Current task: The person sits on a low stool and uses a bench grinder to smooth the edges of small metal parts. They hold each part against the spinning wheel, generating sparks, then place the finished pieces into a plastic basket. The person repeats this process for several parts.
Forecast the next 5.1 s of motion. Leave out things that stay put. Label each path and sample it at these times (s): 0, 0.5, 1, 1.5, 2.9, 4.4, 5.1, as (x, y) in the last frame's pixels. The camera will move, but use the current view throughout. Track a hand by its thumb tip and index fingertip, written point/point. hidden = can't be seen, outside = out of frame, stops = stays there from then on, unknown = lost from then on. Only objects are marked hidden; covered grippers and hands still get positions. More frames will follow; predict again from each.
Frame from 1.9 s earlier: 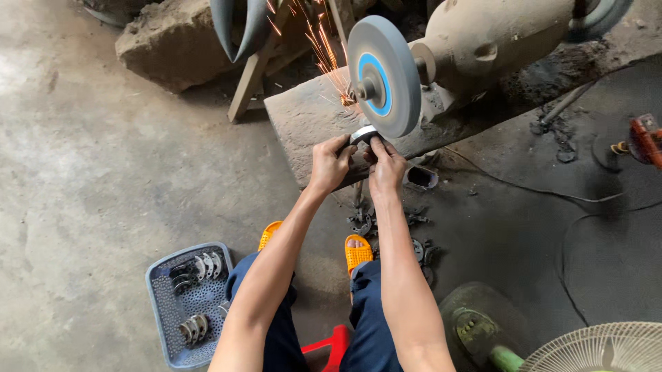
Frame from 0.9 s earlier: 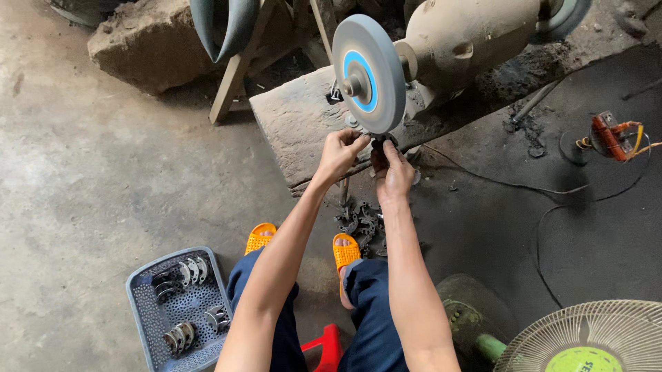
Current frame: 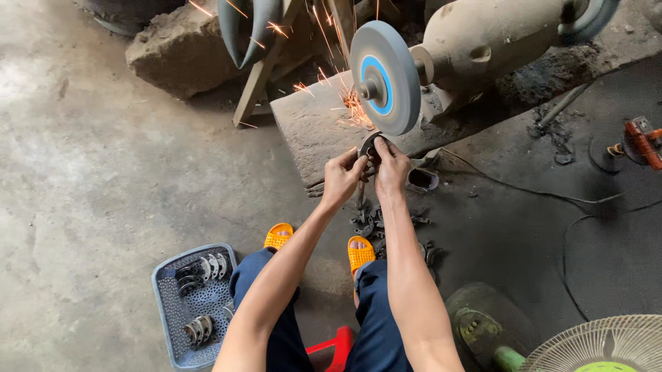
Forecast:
curved metal part: (368, 142) (383, 141) (383, 139) (373, 141) (321, 302) (209, 264) hidden
small grey metal pin: hidden hidden hidden hidden (325, 304) (371, 240) (422, 312)
left hand: (366, 157)/(366, 153) (367, 148)/(366, 139) (376, 143)/(373, 136) (360, 152)/(358, 145) (311, 364)/(309, 358) (210, 269)/(212, 274) (350, 269)/(355, 250)
right hand: (377, 136)/(378, 137) (390, 146)/(392, 145) (395, 143)/(397, 140) (382, 142)/(382, 138) (319, 306)/(316, 306) (369, 243)/(367, 238) (414, 309)/(419, 309)

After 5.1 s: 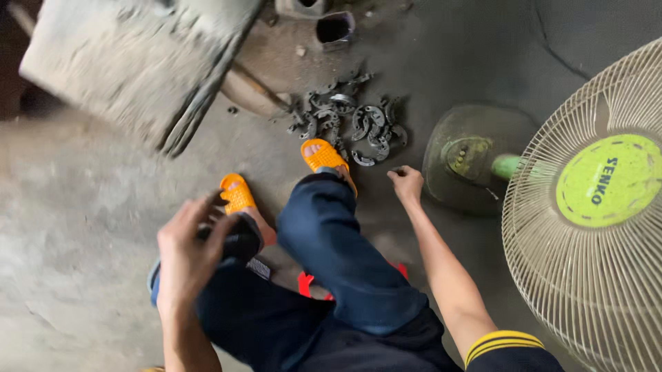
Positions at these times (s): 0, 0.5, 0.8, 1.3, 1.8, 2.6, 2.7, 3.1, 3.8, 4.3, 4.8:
curved metal part: (341, 99) (341, 99) (347, 96) (341, 93) (338, 89) (201, 28) (200, 22) (180, 16) (181, 20) stops
left hand: (236, 214)/(224, 192) (262, 196)/(253, 178) (262, 201)/(253, 178) (263, 197)/(255, 179) (257, 200)/(244, 177) (160, 56)/(154, 46) (162, 51)/(159, 44) (138, 34)/(136, 29) (124, 31)/(125, 24) (140, 35)/(136, 32) (141, 42)/(136, 38)
right hand: (389, 174)/(394, 171) (349, 99)/(351, 88) (327, 96)/(327, 92) (332, 98)/(336, 98) (338, 100)/(345, 92) (203, 29)/(208, 26) (205, 21)/(211, 19) (190, 9)/(198, 8) (190, 9)/(196, 8) (185, 8)/(192, 6) (180, 8)/(187, 4)

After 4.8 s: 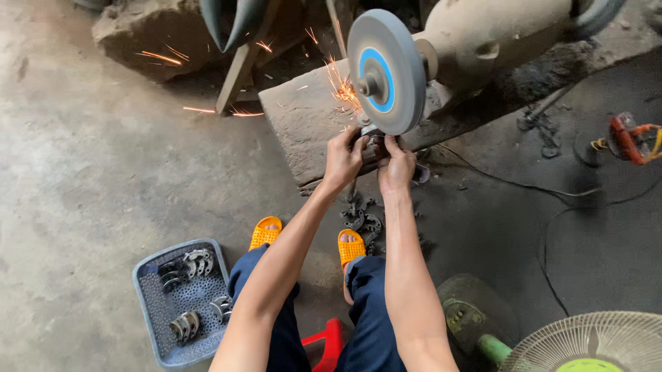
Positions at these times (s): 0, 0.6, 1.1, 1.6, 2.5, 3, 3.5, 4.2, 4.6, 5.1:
left hand: (368, 136)/(366, 133) (357, 136)/(357, 131) (367, 133)/(366, 128) (351, 140)/(351, 138) (360, 141)/(359, 139) (362, 140)/(359, 136) (359, 143)/(357, 137) (364, 144)/(364, 140) (370, 141)/(367, 136) (363, 140)/(362, 135)
right hand: (388, 130)/(389, 129) (379, 132)/(381, 130) (389, 132)/(390, 131) (374, 129)/(374, 128) (381, 131)/(379, 131) (379, 131)/(379, 132) (376, 129)/(375, 132) (384, 129)/(384, 131) (388, 129)/(386, 132) (382, 131)/(382, 131)

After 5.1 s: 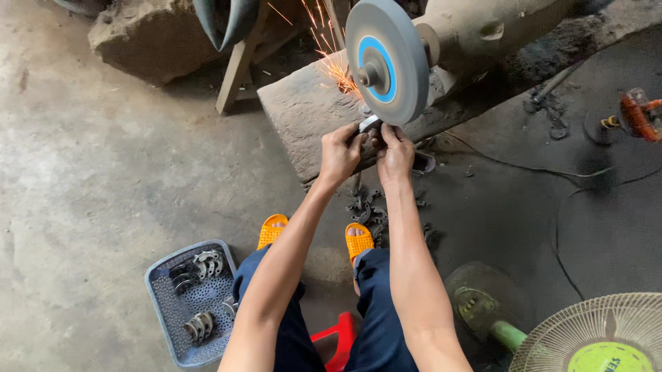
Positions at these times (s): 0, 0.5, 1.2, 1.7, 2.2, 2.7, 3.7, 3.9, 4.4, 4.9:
curved metal part: (370, 123) (348, 126) (362, 123) (365, 123) (363, 125) (365, 125) (356, 122) (347, 129) (365, 124) (365, 123)
left hand: (364, 134)/(362, 128) (337, 141)/(334, 134) (352, 139)/(353, 139) (359, 136)/(359, 131) (352, 141)/(349, 133) (356, 139)/(358, 136) (345, 136)/(342, 128) (334, 142)/(333, 134) (356, 142)/(356, 140) (358, 135)/(356, 130)
right hand: (383, 123)/(384, 123) (354, 128)/(355, 126) (370, 122)/(369, 124) (377, 121)/(375, 124) (371, 127)/(370, 126) (377, 125)/(376, 125) (364, 122)/(363, 122) (354, 130)/(355, 128) (376, 124)/(375, 128) (378, 126)/(377, 127)

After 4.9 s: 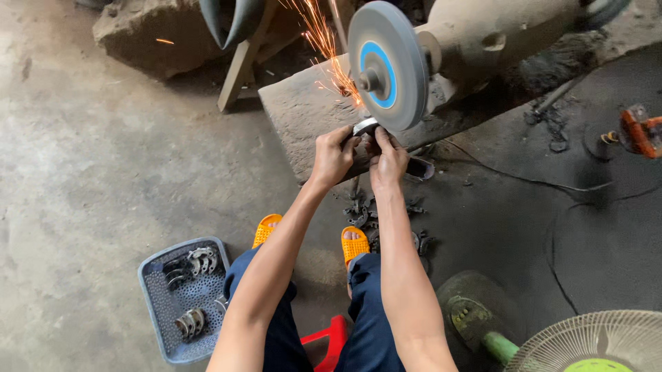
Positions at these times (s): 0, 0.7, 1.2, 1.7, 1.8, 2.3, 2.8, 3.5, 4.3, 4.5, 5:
curved metal part: (365, 126) (352, 129) (382, 130) (375, 127) (376, 126) (375, 127) (367, 129) (384, 129) (386, 130) (372, 131) (392, 131)
left hand: (358, 138)/(356, 132) (339, 141)/(336, 133) (377, 136)/(378, 133) (371, 135)/(370, 133) (371, 133)/(371, 131) (371, 133)/(370, 129) (355, 139)/(353, 132) (382, 136)/(381, 131) (388, 139)/(387, 133) (365, 142)/(363, 135) (387, 136)/(385, 129)
right hand: (378, 129)/(377, 131) (360, 131)/(361, 131) (399, 127)/(399, 126) (393, 126)/(393, 126) (392, 126)/(391, 128) (392, 126)/(391, 126) (376, 132)/(376, 132) (403, 126)/(401, 127) (408, 126)/(406, 125) (387, 127)/(387, 126) (411, 122)/(409, 123)

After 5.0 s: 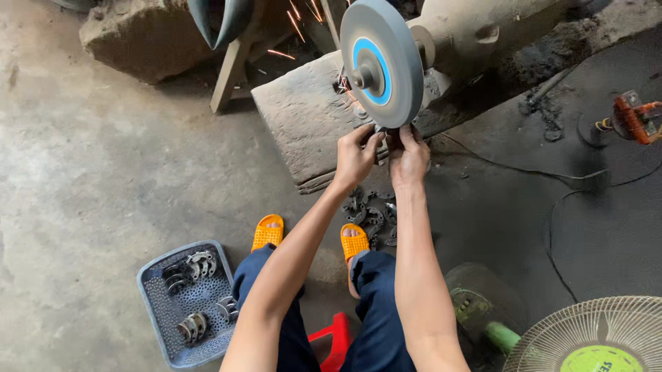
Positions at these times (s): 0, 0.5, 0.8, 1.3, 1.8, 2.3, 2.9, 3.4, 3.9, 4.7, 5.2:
curved metal part: (385, 128) (382, 128) (376, 129) (371, 132) (370, 128) (368, 124) (371, 125) (352, 129) (360, 124) (346, 124) (360, 126)
left hand: (380, 133)/(378, 127) (379, 132)/(377, 125) (370, 135)/(369, 129) (365, 141)/(366, 140) (364, 139)/(361, 134) (365, 132)/(360, 129) (371, 134)/(366, 128) (338, 144)/(336, 135) (348, 140)/(348, 141) (334, 139)/(332, 135) (352, 140)/(353, 137)
right hand: (403, 119)/(402, 119) (401, 123)/(398, 125) (392, 125)/(392, 125) (385, 124)/(385, 124) (383, 126)/(383, 124) (384, 126)/(383, 125) (389, 126)/(388, 124) (359, 133)/(361, 133) (368, 124)/(368, 126) (355, 126)/(355, 127) (373, 127)/(373, 128)

